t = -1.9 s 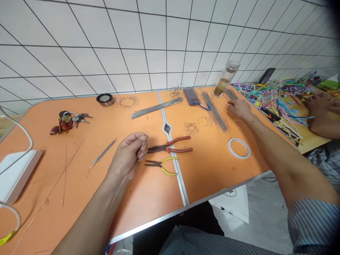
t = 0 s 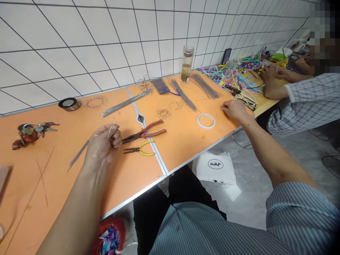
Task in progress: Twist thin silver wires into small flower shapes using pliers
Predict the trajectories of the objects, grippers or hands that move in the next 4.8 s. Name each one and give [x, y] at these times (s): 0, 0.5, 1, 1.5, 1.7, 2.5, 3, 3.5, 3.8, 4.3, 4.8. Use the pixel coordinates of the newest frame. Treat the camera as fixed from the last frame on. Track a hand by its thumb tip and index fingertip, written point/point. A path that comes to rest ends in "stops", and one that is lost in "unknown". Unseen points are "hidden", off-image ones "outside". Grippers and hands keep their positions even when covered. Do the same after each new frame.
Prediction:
thin silver wire: [110, 131] [115, 132] [125, 135] [140, 137] [144, 136] [145, 138] [144, 138] [144, 138] [146, 139] [145, 136] [144, 136]
left hand: [121, 128]/[117, 128] [121, 128]/[117, 128] [119, 126]/[116, 127] [120, 124]/[120, 127] [121, 123]/[120, 127] [119, 123]/[120, 126] [120, 123]/[121, 127] [121, 124]/[122, 128] [122, 125]/[122, 129] [123, 124]/[121, 129] [121, 121]/[123, 128]
right hand: [224, 109]/[222, 109] [220, 100]/[219, 101] [121, 109]/[130, 110] [115, 116]/[126, 118] [116, 118]/[127, 120] [118, 120]/[127, 121] [113, 122]/[126, 122] [115, 123]/[127, 123] [117, 124]/[129, 124] [124, 127]/[128, 125] [118, 125]/[128, 124]

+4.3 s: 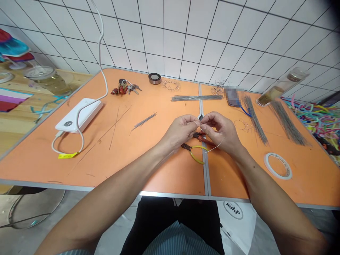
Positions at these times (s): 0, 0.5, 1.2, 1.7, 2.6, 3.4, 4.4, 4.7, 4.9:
thin silver wire: [216, 147] [216, 147] [217, 147] [207, 138] [203, 140] [208, 139] [211, 139] [213, 144] [215, 145]
left hand: [202, 123]/[197, 126] [201, 118]/[199, 126] [203, 122]/[198, 127] [199, 124]/[196, 123] [204, 129]/[196, 127] [201, 128]/[196, 127] [201, 119]/[195, 121] stops
right hand: [199, 125]/[202, 124] [201, 122]/[202, 124] [200, 122]/[201, 123] [269, 148]/[263, 147] [287, 187]/[277, 184] [279, 168]/[275, 169] [203, 112]/[204, 115] [202, 116]/[202, 119] [201, 117]/[201, 120]

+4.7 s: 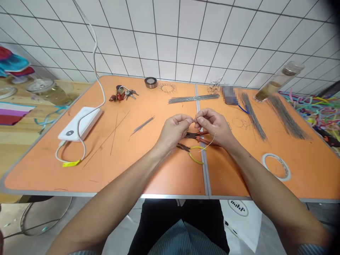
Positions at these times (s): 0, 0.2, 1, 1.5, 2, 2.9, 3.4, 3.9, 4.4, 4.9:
thin silver wire: [209, 144] [211, 145] [211, 146] [212, 146] [212, 145] [215, 147] [213, 145] [231, 134] [205, 112] [196, 104]
left hand: [195, 120]/[192, 123] [194, 120]/[193, 123] [193, 120]/[193, 123] [193, 122]/[193, 125] [194, 122]/[192, 126] [195, 124]/[192, 129] [194, 123]/[192, 128] [200, 130]/[198, 131] [193, 117]/[189, 120] [187, 113]/[184, 117]
right hand: [196, 117]/[197, 120] [195, 119]/[196, 121] [194, 119]/[197, 121] [193, 121]/[197, 124] [196, 119]/[198, 124] [196, 122]/[200, 124] [193, 121]/[197, 123] [202, 115]/[205, 119] [200, 118]/[200, 116] [191, 127]/[194, 125]

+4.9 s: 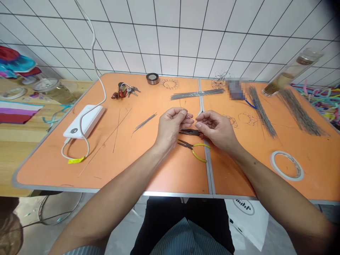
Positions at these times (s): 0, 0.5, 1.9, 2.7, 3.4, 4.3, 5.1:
thin silver wire: [199, 99] [205, 92] [202, 91] [201, 93] [200, 97] [196, 121] [193, 122]
left hand: [190, 108]/[186, 113] [193, 111]/[189, 114] [192, 111]/[189, 116] [188, 106]/[183, 110] [183, 105]/[180, 107] [180, 107]/[178, 108] [179, 107]/[177, 108]
right hand: [194, 124]/[197, 121] [194, 122]/[198, 123] [199, 120]/[201, 119] [200, 118]/[203, 119] [199, 125]/[200, 125] [263, 127]/[275, 116] [289, 135]/[288, 128]

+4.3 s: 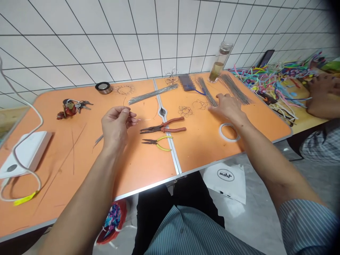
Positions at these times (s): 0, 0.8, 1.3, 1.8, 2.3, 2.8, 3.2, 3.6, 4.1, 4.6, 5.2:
thin silver wire: [151, 118] [149, 119] [150, 118] [152, 118] [152, 124] [153, 122] [152, 123] [152, 124] [156, 122] [156, 125] [159, 123]
white tape roll: [229, 132] [229, 132] [236, 120] [248, 122] [245, 120] stops
left hand: [130, 109]/[129, 111] [129, 110]/[128, 111] [131, 107]/[129, 111] [131, 109]/[130, 111] [140, 112]/[138, 114] [139, 112]/[137, 114] [139, 111]/[137, 114] [138, 112]/[136, 113] [141, 113]/[138, 115] [141, 113]/[139, 112] [145, 115]/[142, 114]
right hand: [210, 107]/[217, 97] [227, 109]/[226, 103] [244, 120]/[242, 120] [244, 111]/[247, 108] [158, 114]/[159, 115] [160, 115]/[159, 115] [163, 110]/[161, 112] [163, 110]/[162, 112] [162, 112]/[162, 113] [162, 114]/[161, 114] [169, 109]/[169, 109]

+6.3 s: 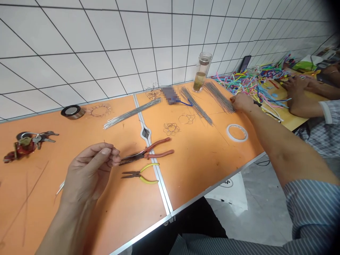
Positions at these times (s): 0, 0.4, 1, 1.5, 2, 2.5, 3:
thin silver wire: [137, 156] [135, 156] [137, 155] [137, 155] [137, 155] [136, 155] [129, 154]
blue pipe cleaner: [186, 103] [186, 103] [186, 103] [189, 101] [201, 93] [192, 98] [178, 104]
left hand: [114, 149]/[110, 147] [117, 151]/[112, 148] [118, 150]/[114, 147] [116, 149]/[114, 147] [116, 149]/[114, 146] [115, 149]/[113, 146] [107, 145]/[106, 144]
right hand: [232, 103]/[231, 100] [219, 103]/[226, 96] [207, 101]/[210, 95] [200, 106]/[198, 98] [201, 103]/[200, 99] [196, 108]/[199, 98] [131, 128]/[142, 133]

